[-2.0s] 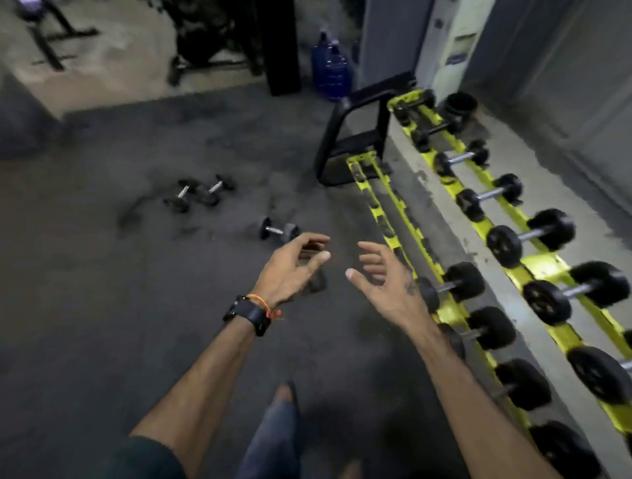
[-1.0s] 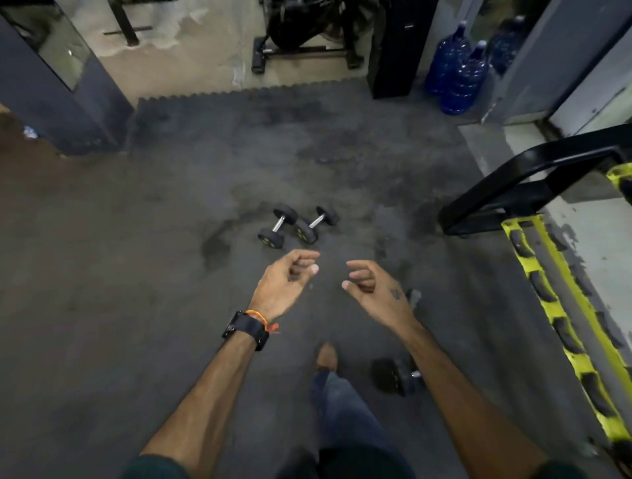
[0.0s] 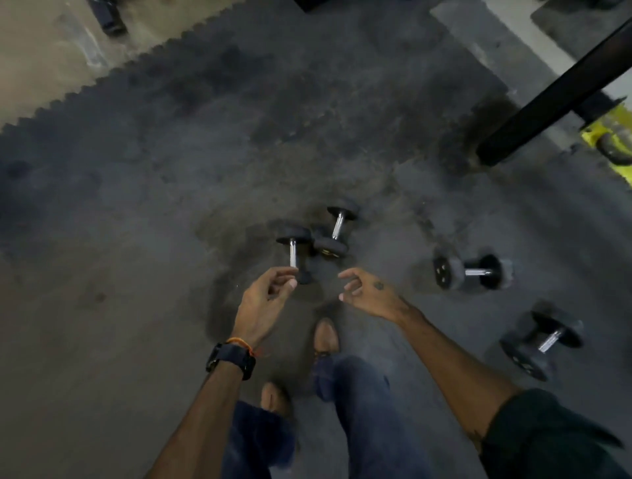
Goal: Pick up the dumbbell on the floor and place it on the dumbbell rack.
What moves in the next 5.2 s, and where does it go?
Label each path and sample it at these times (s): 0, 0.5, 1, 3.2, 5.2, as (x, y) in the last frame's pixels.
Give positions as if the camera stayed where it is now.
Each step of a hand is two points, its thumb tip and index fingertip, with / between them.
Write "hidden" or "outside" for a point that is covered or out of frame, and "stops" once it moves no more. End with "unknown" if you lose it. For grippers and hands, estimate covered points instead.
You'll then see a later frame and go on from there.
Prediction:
black dumbbell with yellow markings: (293, 254) (293, 255) (294, 258) (419, 297) outside
left hand: (295, 282)/(298, 274) (284, 299)/(281, 273) (285, 263)/(285, 253) (449, 265)/(443, 279) outside
right hand: (340, 299)/(341, 281) (298, 293)/(299, 272) (295, 258)/(298, 250) (471, 394)/(465, 340) outside

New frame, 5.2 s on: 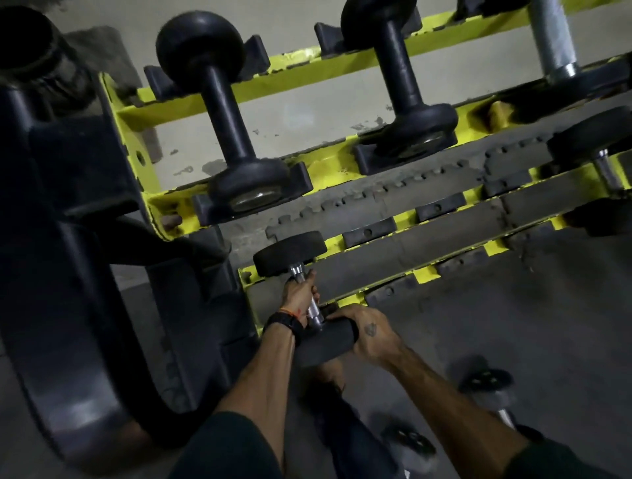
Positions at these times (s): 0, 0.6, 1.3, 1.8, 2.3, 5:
black dumbbell with yellow markings: hidden hidden outside outside outside (403, 268)
left hand: (313, 273)/(311, 282) (285, 346)/(302, 343) unknown
right hand: (344, 337)/(330, 323) (327, 384)/(331, 335) unknown

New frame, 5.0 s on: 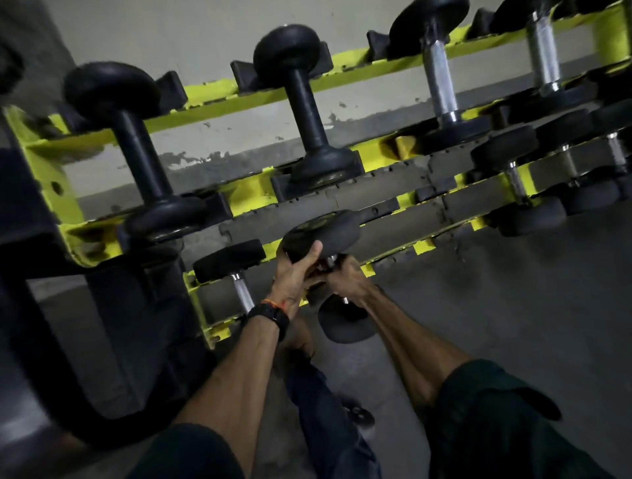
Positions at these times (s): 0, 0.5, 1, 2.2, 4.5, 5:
black dumbbell with chrome handle: (433, 394) (433, 394) (433, 394) (433, 394) (576, 375) (475, 219)
left hand: (321, 248)/(309, 241) (312, 233)/(301, 231) (324, 310)/(334, 300) unknown

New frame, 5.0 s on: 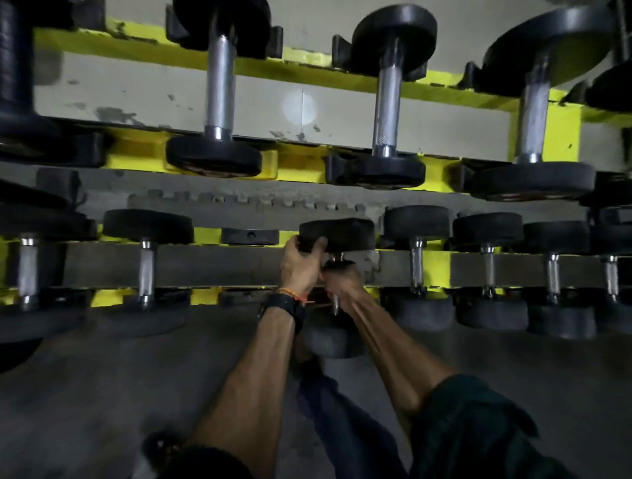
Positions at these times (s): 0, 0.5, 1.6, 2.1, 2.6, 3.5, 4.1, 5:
black dumbbell with chrome handle: (163, 451) (163, 451) (163, 451) (163, 451) (161, 471) outside (248, 350) (253, 280)
left hand: (328, 236)/(315, 241) (327, 231)/(318, 234) outside outside outside outside (183, 334)/(183, 288) (237, 219)/(231, 223)
right hand: (315, 269)/(321, 265) (321, 264)/(325, 262) outside outside outside outside (191, 376)/(198, 361) (232, 264)/(238, 264)

